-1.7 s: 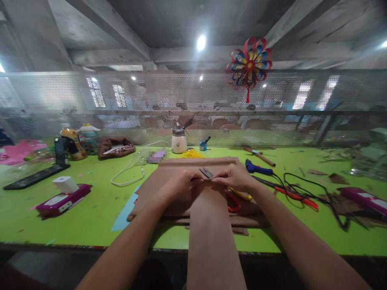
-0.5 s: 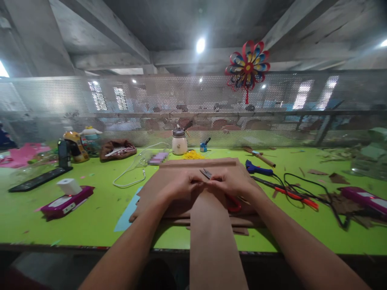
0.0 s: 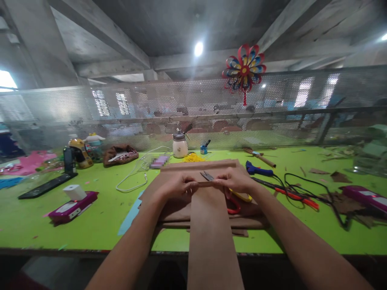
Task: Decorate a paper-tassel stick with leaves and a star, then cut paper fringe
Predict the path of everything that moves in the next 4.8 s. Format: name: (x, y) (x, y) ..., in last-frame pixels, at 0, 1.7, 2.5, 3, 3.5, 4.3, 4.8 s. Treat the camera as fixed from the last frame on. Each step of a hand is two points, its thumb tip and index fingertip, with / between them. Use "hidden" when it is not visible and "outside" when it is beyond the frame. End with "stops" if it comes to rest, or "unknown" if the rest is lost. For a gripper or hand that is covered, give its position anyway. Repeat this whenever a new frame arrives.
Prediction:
brown paper strip: (212, 237) (203, 234) (202, 236) (214, 241) (208, 240) (205, 240) (204, 243)
left hand: (197, 185)/(195, 194) (197, 170)/(204, 178) (196, 189)/(199, 188) (202, 184)/(205, 190) (204, 183)/(208, 184) (205, 186)/(208, 190) (206, 189)/(210, 191)
right hand: (213, 182)/(222, 192) (209, 183)/(207, 189) (213, 184)/(205, 182) (207, 184)/(200, 184) (211, 183)/(204, 180) (212, 182)/(213, 191) (212, 186)/(212, 192)

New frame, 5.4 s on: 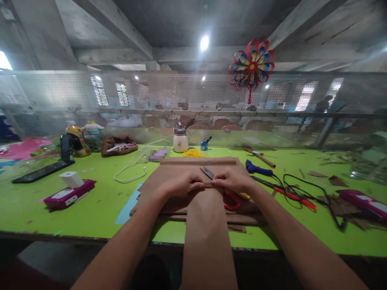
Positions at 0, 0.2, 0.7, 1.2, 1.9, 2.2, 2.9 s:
brown paper strip: (207, 237) (213, 236) (216, 236) (216, 236) (210, 231) (209, 230) (208, 224)
left hand: (206, 187)/(208, 189) (205, 186)/(203, 193) (208, 185)/(207, 192) (206, 184)/(199, 193) (205, 185)/(203, 189) (201, 184)/(195, 190) (200, 181)/(192, 186)

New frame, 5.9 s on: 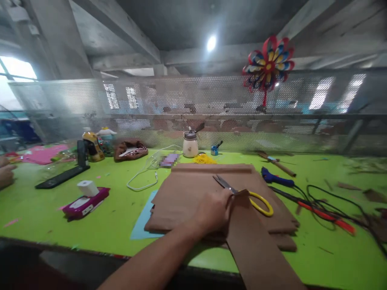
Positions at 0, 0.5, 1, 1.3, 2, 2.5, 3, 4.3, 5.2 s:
brown paper strip: (254, 243) (234, 258) (220, 242) (226, 241) (232, 241) (232, 245) (227, 254) (250, 253) (256, 243)
left hand: (232, 201)/(232, 201) (236, 196)/(236, 202) (223, 188)/(227, 191) (218, 189)/(218, 195) (218, 185)/(219, 194) (232, 202)/(236, 208) (226, 194)/(227, 196) unknown

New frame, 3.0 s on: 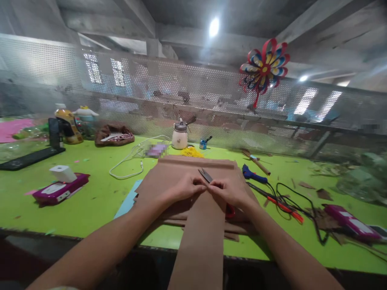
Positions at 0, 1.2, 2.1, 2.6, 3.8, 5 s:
brown paper strip: (203, 240) (222, 239) (227, 231) (223, 234) (212, 225) (214, 220)
right hand: (210, 188)/(209, 193) (212, 190)/(205, 189) (218, 186)/(212, 179) (216, 186)/(212, 189) (210, 190)/(207, 194) (220, 183)/(219, 190)

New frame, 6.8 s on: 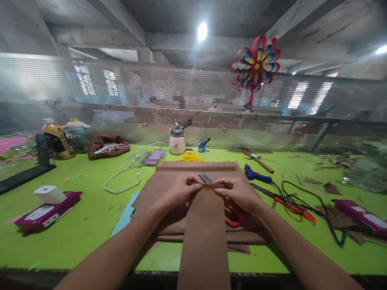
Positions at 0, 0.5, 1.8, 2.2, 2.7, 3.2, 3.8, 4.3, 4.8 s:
brown paper strip: (204, 238) (210, 239) (214, 249) (217, 250) (212, 246) (209, 242) (202, 241) (208, 245) (214, 249)
left hand: (204, 188)/(201, 189) (202, 188)/(203, 193) (205, 197)/(209, 202) (207, 198)/(212, 201) (209, 198)/(204, 206) (208, 196)/(204, 202) (204, 191)/(206, 191) (204, 184)/(207, 194) (207, 197)/(204, 205)
right hand: (216, 193)/(212, 189) (217, 189)/(212, 188) (216, 196)/(209, 195) (214, 197)/(210, 199) (214, 197)/(212, 203) (215, 197)/(209, 198) (216, 194)/(207, 187) (218, 194)/(208, 192) (217, 200)/(205, 199)

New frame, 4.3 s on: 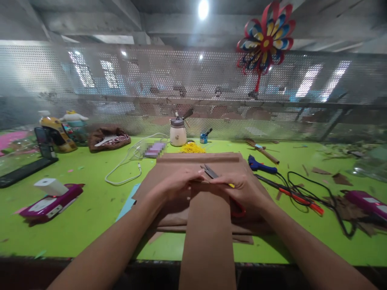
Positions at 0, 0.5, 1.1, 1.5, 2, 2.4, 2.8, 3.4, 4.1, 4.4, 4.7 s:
left hand: (205, 176)/(207, 186) (208, 189)/(205, 197) (209, 185)/(209, 194) (209, 185)/(212, 190) (211, 188)/(212, 192) (212, 188)/(210, 193) (208, 189)/(203, 197) (210, 191)/(211, 196) (207, 185)/(201, 192) (205, 181)/(199, 188) (210, 188)/(209, 195)
right hand: (219, 186)/(209, 184) (218, 192)/(206, 191) (219, 191)/(210, 180) (215, 185)/(214, 190) (218, 187)/(213, 189) (216, 188)/(218, 195) (217, 190)/(225, 198) (215, 192)/(220, 199) (221, 188)/(230, 198) (226, 174)/(217, 172) (222, 193)/(214, 191)

